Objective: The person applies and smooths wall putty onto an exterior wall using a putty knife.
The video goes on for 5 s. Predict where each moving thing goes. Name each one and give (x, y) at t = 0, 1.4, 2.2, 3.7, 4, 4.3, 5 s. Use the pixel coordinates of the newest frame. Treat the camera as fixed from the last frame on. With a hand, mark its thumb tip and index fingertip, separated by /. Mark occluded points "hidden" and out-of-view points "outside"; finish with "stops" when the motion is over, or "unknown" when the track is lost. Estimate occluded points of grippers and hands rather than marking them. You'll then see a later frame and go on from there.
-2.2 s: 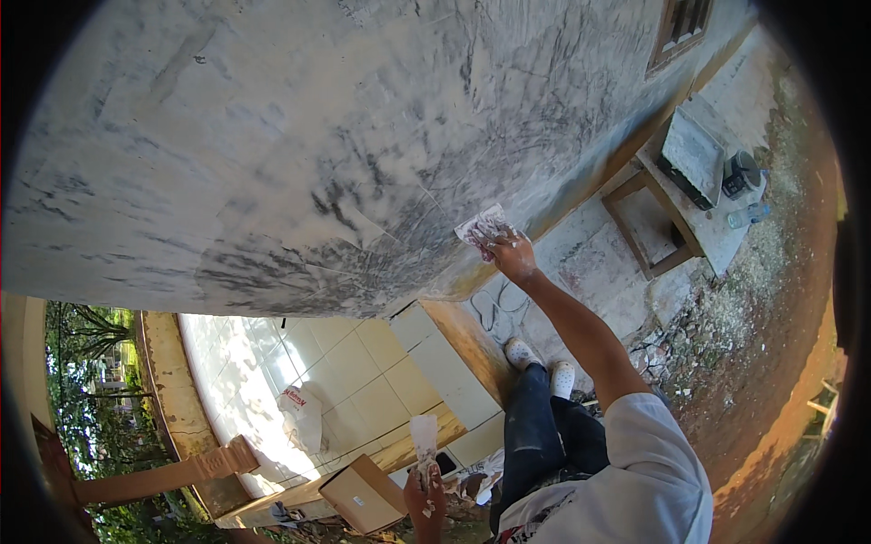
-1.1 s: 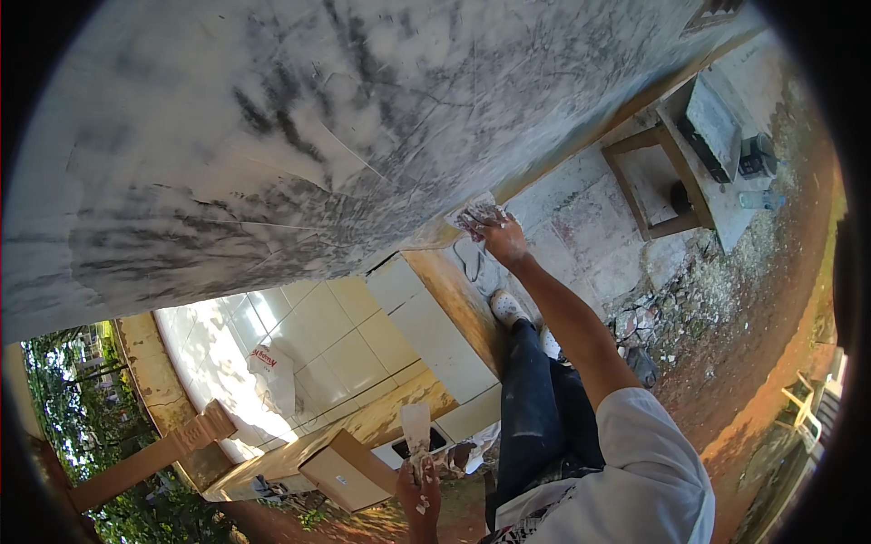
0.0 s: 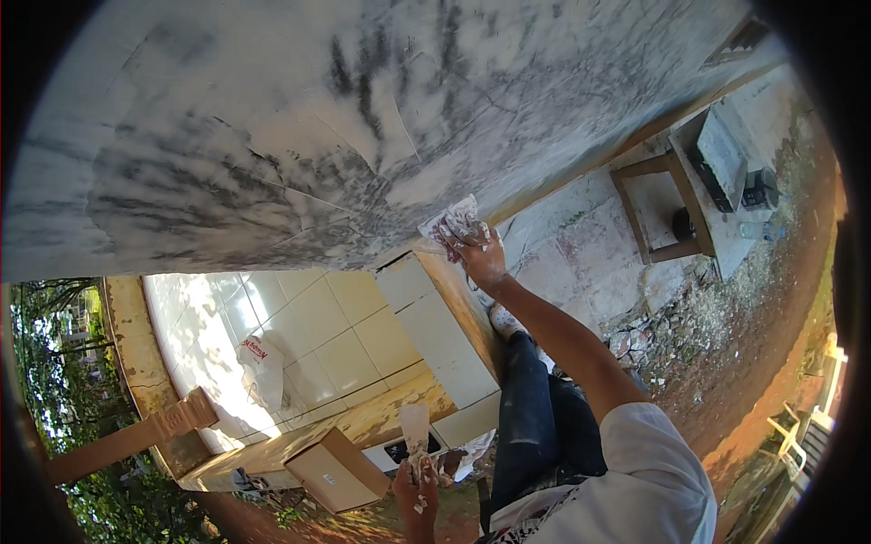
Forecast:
wide red plastic putty spreader: (452, 226) (450, 195) (459, 217) (447, 217) (468, 236) (446, 211) (418, 178)
narrow metal putty knife: (415, 437) (404, 451) (418, 437) stops
right hand: (466, 250)/(449, 233) (465, 228)/(446, 209) (467, 237)/(454, 222) (460, 250)/(448, 233) (475, 257)/(463, 242) (463, 243)/(449, 226) (437, 228)/(422, 206)

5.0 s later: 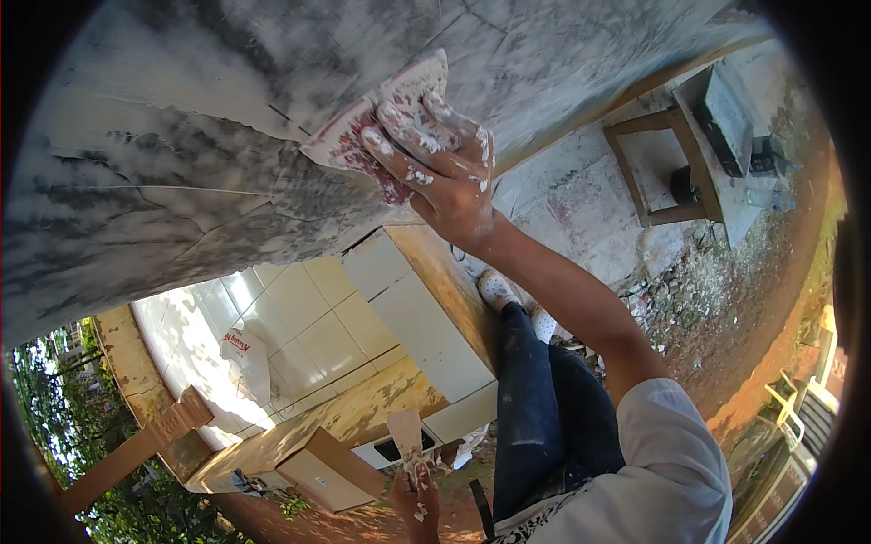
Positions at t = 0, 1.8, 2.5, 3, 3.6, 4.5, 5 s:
wide red plastic putty spreader: (381, 129) (446, 130) outside (481, 187) (479, 135) (688, 135) (648, 204)
narrow metal putty knife: (407, 442) (411, 433) (413, 426) (404, 437) (405, 444) (431, 512) (393, 519)
left hand: (417, 465)/(418, 468) (405, 478)/(410, 476) (414, 483)/(418, 482) (409, 481)/(411, 480) (408, 471)/(409, 474) (447, 534)/(457, 534) (413, 538)/(424, 527)
right hand: (412, 194)/(388, 167) (464, 167)/(438, 143) (363, 93)/(265, 15) (498, 207)/(474, 190) (505, 163)/(480, 147) (739, 178)/(681, 111) (695, 196)/(631, 150)

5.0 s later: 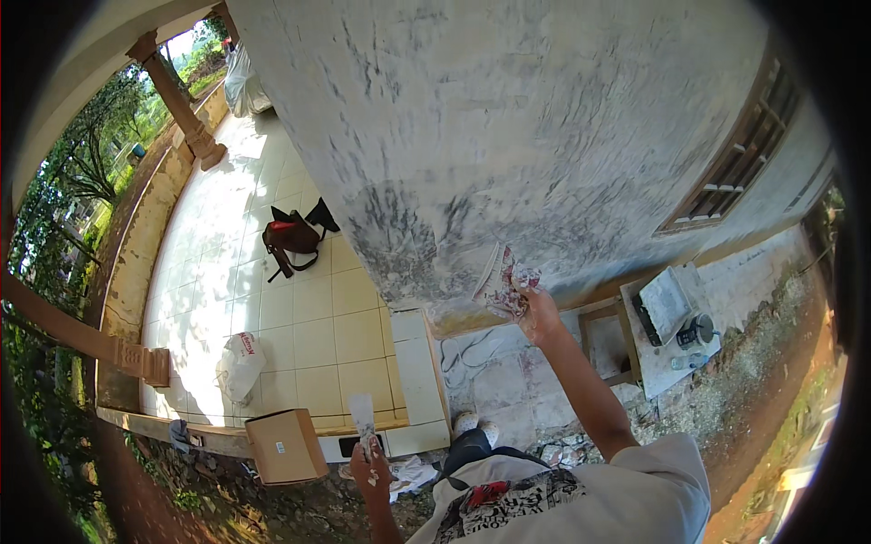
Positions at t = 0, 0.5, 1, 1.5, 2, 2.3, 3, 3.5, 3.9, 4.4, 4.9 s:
wide red plastic putty spreader: (505, 283) (479, 248) (416, 252) (390, 268) (384, 256) (453, 220) (416, 228) (566, 195) (365, 272) (374, 246) (393, 238)
narrow metal putty knife: (365, 424) (361, 437) (318, 450) (300, 424) (294, 418) (291, 414) (295, 397) (301, 398) (311, 377) (296, 385) (282, 380)
left hand: (370, 440)/(375, 446) (369, 453)/(372, 460) (328, 465)/(339, 479) (306, 440)/(314, 450) (298, 433)/(308, 447) (296, 431)/(306, 445) (299, 416)/(309, 427) (306, 417)/(312, 428) (313, 401)/(320, 409) (298, 408)/(306, 419) (286, 404)/(294, 417)
right hand: (515, 281)/(505, 273) (481, 258)/(477, 250) (402, 268)/(414, 240) (380, 285)/(390, 263) (386, 280)/(387, 256) (438, 239)/(451, 220) (409, 259)/(411, 236) (556, 215)/(558, 204) (375, 290)/(372, 269) (368, 275)/(371, 250) (383, 270)/(388, 243)

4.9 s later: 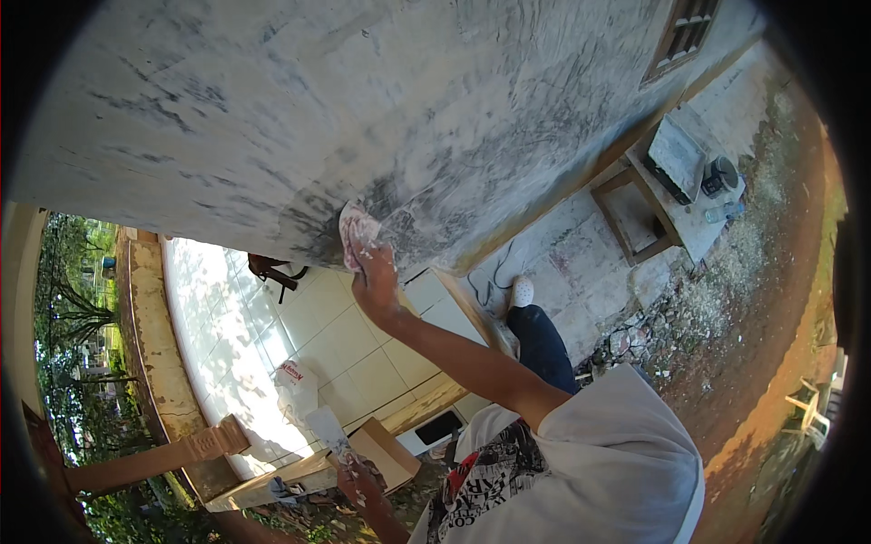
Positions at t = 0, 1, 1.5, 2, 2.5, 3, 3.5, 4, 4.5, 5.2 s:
wide red plastic putty spreader: (358, 231) (425, 224) (409, 243) (432, 210) (446, 203) (424, 193) (466, 173) (345, 283) (351, 280) (415, 222)
narrow metal putty knife: (332, 435) (321, 437) (316, 436) (315, 428) (315, 428) (318, 430) (314, 436) (308, 433) (298, 426) (302, 437)
left hand: (348, 456)/(361, 463) (334, 458)/(347, 462) (329, 454)/(342, 457) (329, 451)/(340, 453) (329, 450)/(339, 449) (331, 450)/(342, 451) (327, 456)/(340, 458) (320, 453)/(332, 454) (312, 446)/(325, 449) (314, 456)/(324, 455)
right hand: (366, 271)/(355, 242) (425, 249)/(424, 224) (416, 264)/(413, 242) (416, 241)/(422, 216) (421, 239)/(428, 211) (416, 231)/(420, 202) (448, 205)/(453, 177) (365, 305)/(354, 284) (369, 298)/(358, 278) (411, 259)/(415, 232)

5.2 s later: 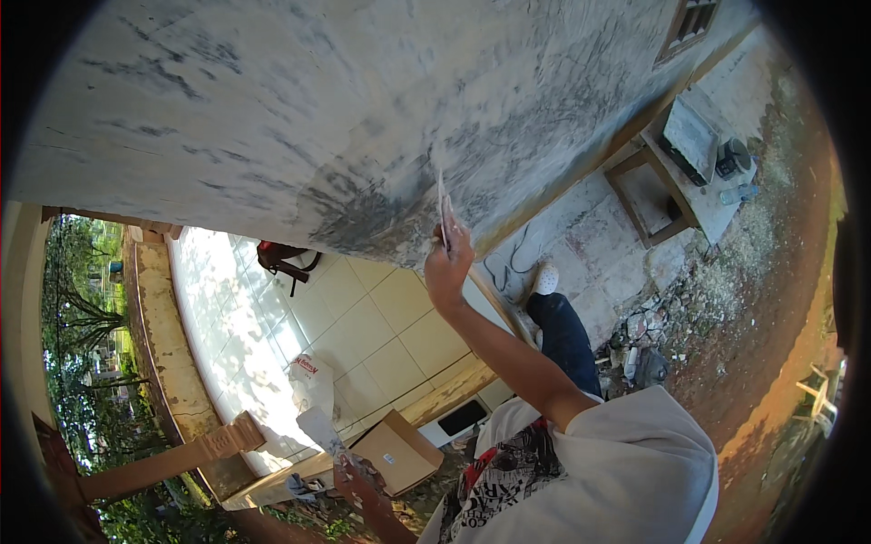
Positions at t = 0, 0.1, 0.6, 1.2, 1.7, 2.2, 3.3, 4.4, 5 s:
wide red plastic putty spreader: (442, 203) (471, 165) (446, 204) (353, 260) (315, 299) (345, 244) (379, 217) (428, 226) (355, 256)
narrow metal putty knife: (325, 435) (324, 435) (321, 421) (323, 418) (330, 419) (320, 424) (338, 427) (337, 458) (328, 423)
left hand: (339, 454)/(348, 453) (339, 455)/(351, 454) (334, 443)/(347, 444) (335, 440)/(350, 442) (340, 445)/(355, 445) (336, 447)/(350, 448) (356, 446)/(366, 447) (353, 475)/(364, 472) (340, 447)/(356, 447)
right hand: (439, 241)/(443, 213) (445, 208)/(452, 180) (442, 228)/(440, 202) (370, 291)/(359, 263) (335, 322)/(318, 301) (349, 281)/(338, 252) (397, 219)/(401, 217) (440, 246)/(433, 232) (388, 275)/(378, 253)

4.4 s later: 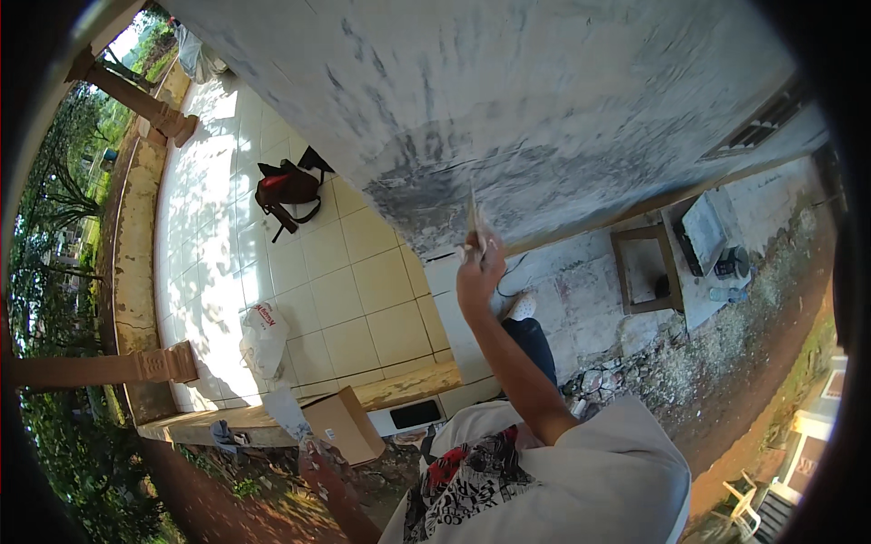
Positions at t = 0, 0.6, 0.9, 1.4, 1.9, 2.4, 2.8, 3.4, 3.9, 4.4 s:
wide red plastic putty spreader: (474, 220) (400, 220) (556, 202) (545, 205) (523, 213) (518, 220) (459, 234) (443, 229) (416, 243) (565, 175)
narrow metal putty knife: (293, 419) (302, 380) (299, 376) (327, 373) (324, 394) (320, 391) (318, 383) (321, 374) (315, 369) (331, 371)
left hand: (306, 441)/(316, 441) (308, 409)/(323, 414) (296, 415)/(310, 416) (335, 406)/(345, 411) (336, 422)/(344, 423) (332, 423)/(340, 418) (323, 417)/(337, 421) (324, 407)/(337, 412) (322, 405)/(331, 401) (333, 400)/(347, 408)
right hand: (476, 243)/(476, 227) (422, 251)/(425, 226) (516, 224)/(525, 205) (518, 225)/(528, 210) (501, 230)/(510, 214) (499, 238)/(506, 223) (461, 257)/(467, 238) (453, 261)/(451, 240) (428, 266)/(430, 245) (543, 205)/(550, 193)

